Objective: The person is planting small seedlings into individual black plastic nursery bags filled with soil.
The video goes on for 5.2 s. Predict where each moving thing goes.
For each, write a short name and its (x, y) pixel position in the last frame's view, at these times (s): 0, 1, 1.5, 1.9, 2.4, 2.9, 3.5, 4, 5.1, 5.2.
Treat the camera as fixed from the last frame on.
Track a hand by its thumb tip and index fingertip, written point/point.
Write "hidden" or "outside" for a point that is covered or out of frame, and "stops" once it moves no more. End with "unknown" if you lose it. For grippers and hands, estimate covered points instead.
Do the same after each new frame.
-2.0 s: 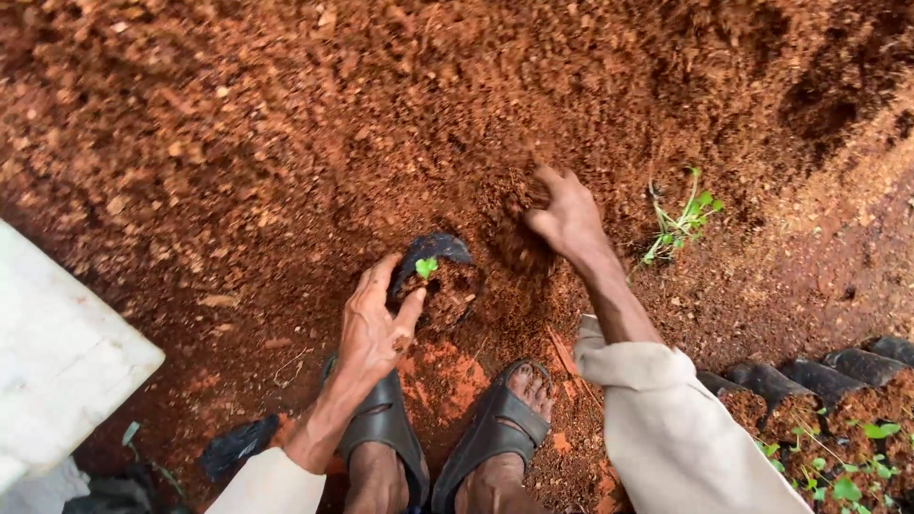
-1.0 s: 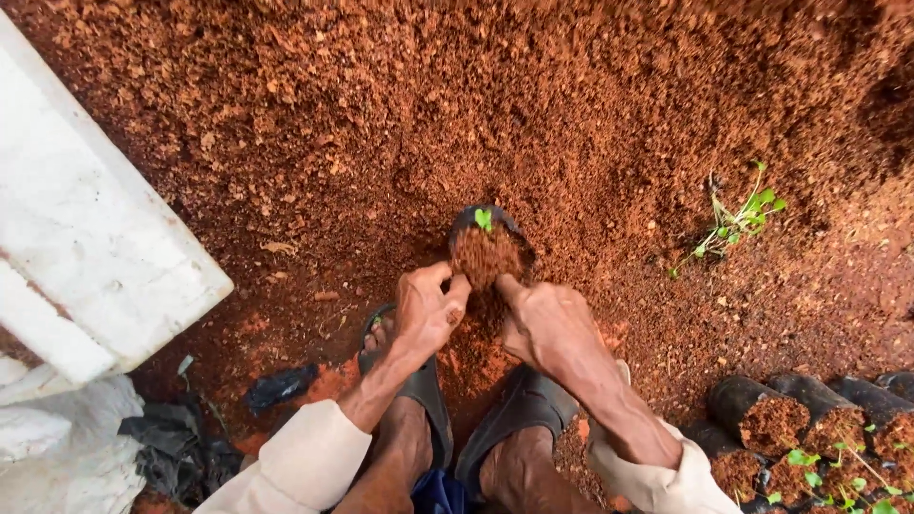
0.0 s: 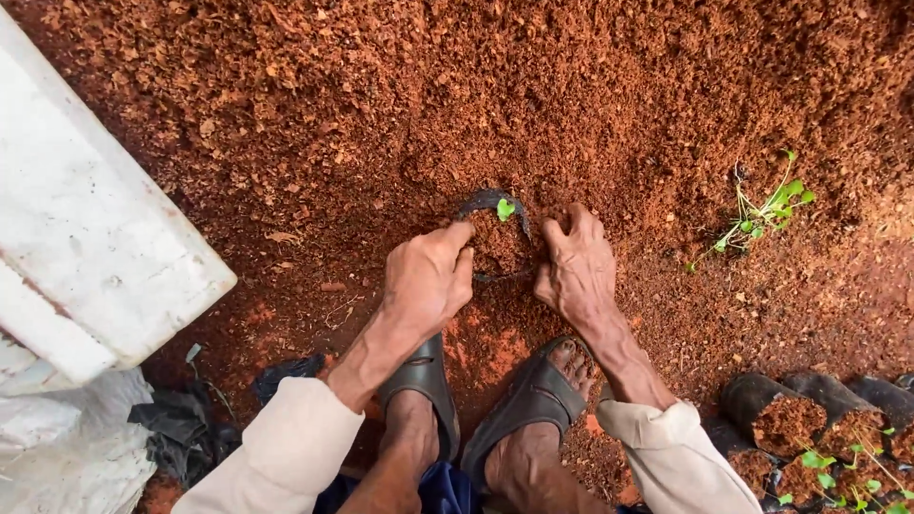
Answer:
left hand: (460, 249)/(476, 229) (486, 249)/(503, 201) (472, 264)/(497, 240) (471, 270)/(500, 243) (473, 271)/(500, 250) (471, 258)/(494, 212) (464, 223)/(474, 198) (465, 215)/(477, 191) (480, 219)/(507, 190) (480, 220)/(506, 191)
right hand: (548, 263)/(543, 221) (545, 277)/(544, 237) (557, 278)/(556, 237) (534, 295)/(532, 246) (543, 266)/(515, 243) (559, 227)/(552, 193) (533, 225)/(515, 231) (536, 258)/(548, 237) (542, 245)/(542, 224) (548, 237)/(543, 230)

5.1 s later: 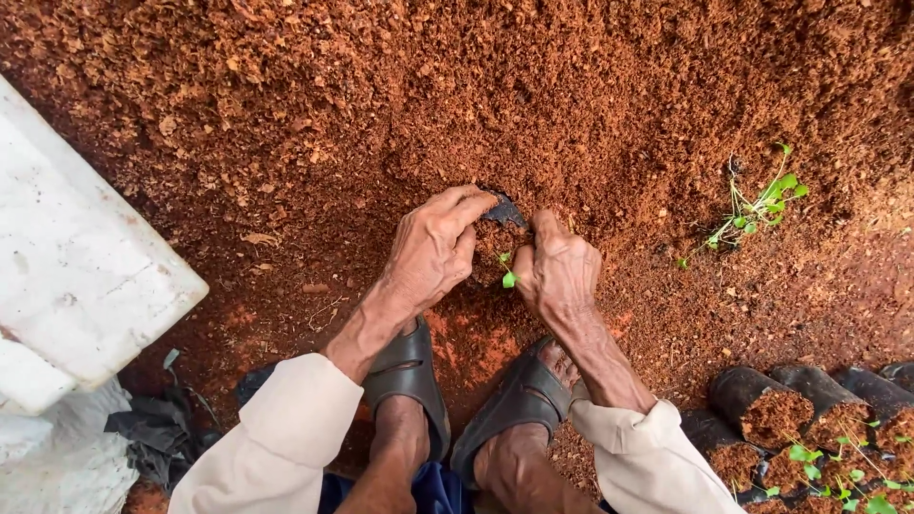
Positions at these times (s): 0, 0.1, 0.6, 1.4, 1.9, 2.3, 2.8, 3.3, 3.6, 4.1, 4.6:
black plastic nursery bag with seedling: (497, 237) (499, 237) (494, 245) (495, 251) (485, 245) (484, 250) (481, 246) stops
left hand: (469, 223)/(495, 192) (469, 223)/(495, 192) (468, 253)/(483, 202) (480, 259)/(474, 187) (467, 291)/(453, 276) (464, 285)/(467, 316) (531, 357)/(522, 304) (469, 309)/(489, 256) (476, 313)/(493, 264) (465, 290)/(443, 217) (475, 255)/(462, 194)
right hand: (534, 246)/(534, 224) (540, 238)/(535, 231) (533, 280)/(534, 222) (537, 298)/(517, 236) (542, 295)/(541, 262) (518, 329)/(483, 273) (517, 310)/(510, 296) (546, 277)/(522, 243) (534, 286)/(490, 255) (506, 312)/(511, 285) (566, 312)/(561, 286)

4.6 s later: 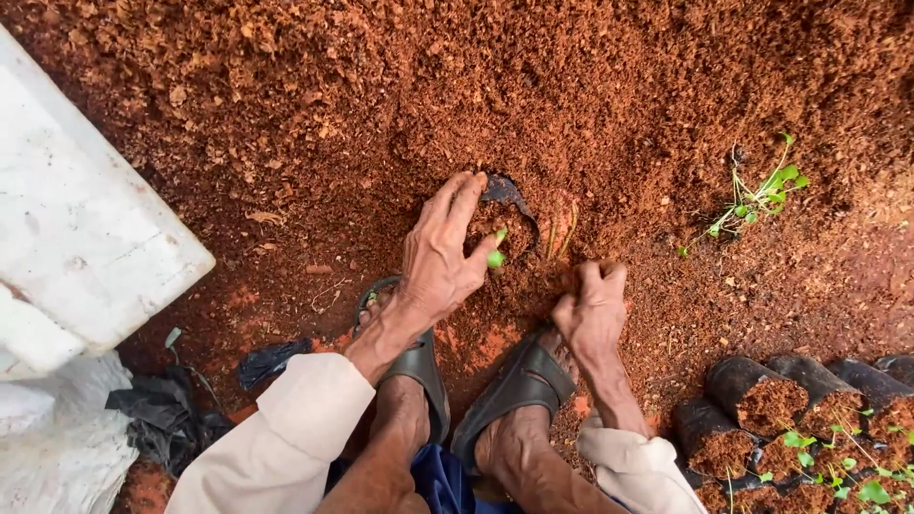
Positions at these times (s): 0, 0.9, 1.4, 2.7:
black plastic nursery bag with seedling: (498, 224) (504, 227) (500, 238) outside
left hand: (492, 237)/(481, 173) (466, 255)/(459, 281) (454, 320)/(464, 319) (481, 317)/(486, 308)
right hand: (575, 300)/(571, 273) (524, 310)/(505, 265) (530, 261)/(532, 214) outside

